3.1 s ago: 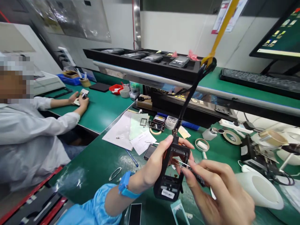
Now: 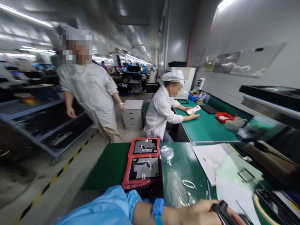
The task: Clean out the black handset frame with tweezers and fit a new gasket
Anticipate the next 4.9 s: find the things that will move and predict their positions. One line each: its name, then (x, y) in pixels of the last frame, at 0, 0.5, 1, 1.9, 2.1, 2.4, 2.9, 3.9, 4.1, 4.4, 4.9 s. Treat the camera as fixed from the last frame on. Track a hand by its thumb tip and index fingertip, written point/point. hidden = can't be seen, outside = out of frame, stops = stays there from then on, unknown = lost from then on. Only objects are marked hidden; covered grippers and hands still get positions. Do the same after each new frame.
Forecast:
black handset frame: (224, 214) outside outside outside outside outside outside outside outside outside outside

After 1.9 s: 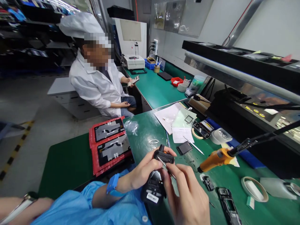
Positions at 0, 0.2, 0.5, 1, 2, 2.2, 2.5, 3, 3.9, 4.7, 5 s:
black handset frame: (158, 177) (157, 176) (156, 175) (156, 175) (154, 177) (154, 176) (155, 173) (159, 172) (201, 174) (198, 170) (197, 170)
metal tweezers: (167, 168) (166, 166) (165, 167) (165, 166) (164, 167) (164, 167) (164, 166) (166, 164) (200, 180) stops
left hand: (163, 164)/(172, 157) (164, 162)/(173, 157) (163, 161)/(172, 157) (163, 162)/(171, 156) (163, 162)/(171, 159) (163, 163)/(172, 160) (163, 164)/(172, 156) (158, 153)/(167, 152) (202, 187)/(202, 162) (206, 182)/(206, 166) (204, 181)/(206, 166)
right hand: (168, 173)/(165, 163) (169, 174)/(165, 164) (167, 173)/(163, 164) (166, 171)/(163, 164) (166, 170)/(163, 169) (166, 170)/(163, 169) (166, 170)/(162, 168) (167, 168)/(163, 168) (202, 180)/(197, 179) (201, 180)/(197, 174) (200, 180)/(198, 170)

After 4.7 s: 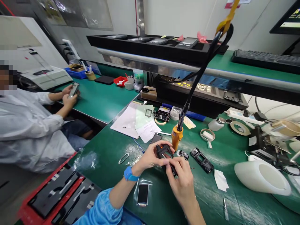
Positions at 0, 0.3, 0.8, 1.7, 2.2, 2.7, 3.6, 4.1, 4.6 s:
left hand: (172, 163)/(171, 146) (170, 164)/(170, 146) (170, 166)/(171, 149) (167, 172)/(167, 146) (168, 175)/(165, 145) (169, 174)/(166, 146) (167, 177)/(168, 147) (168, 183)/(167, 150) (167, 186)/(167, 150)

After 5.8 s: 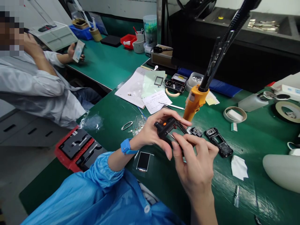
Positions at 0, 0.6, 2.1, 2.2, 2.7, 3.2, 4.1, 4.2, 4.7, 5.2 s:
black handset frame: (171, 131) (171, 132) (173, 138) (174, 137) (171, 132) stops
metal tweezers: (174, 139) (175, 140) (182, 142) (184, 142) (183, 136) (181, 132) stops
left hand: (171, 168)/(179, 121) (172, 168)/(179, 122) (173, 142)/(191, 127) (177, 136)/(193, 126) (181, 126)/(187, 114) (179, 128)/(185, 116) (178, 124)/(184, 118) (178, 124)/(184, 117) (178, 124)/(185, 116) (178, 123)/(181, 117)
right hand: (177, 141)/(174, 134) (177, 140)/(174, 136) (180, 138)/(178, 137) (181, 138)/(181, 138) (183, 136)/(185, 140) (181, 136)/(184, 140) (187, 136)/(185, 134) (186, 136)/(185, 135) (185, 136)/(185, 133) (186, 136)/(185, 131)

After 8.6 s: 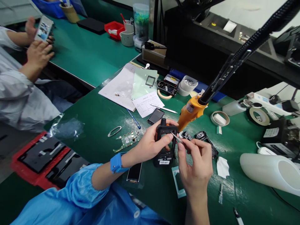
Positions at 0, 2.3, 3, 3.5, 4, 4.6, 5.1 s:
black handset frame: (165, 144) (162, 148) (165, 149) stops
metal tweezers: (179, 140) (177, 142) (180, 144) (179, 144) (178, 143) (183, 144) (182, 147)
left hand: (175, 134)/(176, 126) (169, 116)/(180, 131) (172, 122)/(180, 135) (174, 122)/(182, 137) (174, 122)/(180, 137) (174, 121)/(180, 136) (177, 123)/(182, 140)
right hand: (182, 144)/(181, 140) (177, 148)/(177, 148) (182, 144)/(181, 146) (181, 143)/(179, 150) (181, 142)/(180, 150) (186, 143)/(185, 151) (180, 143)/(181, 150)

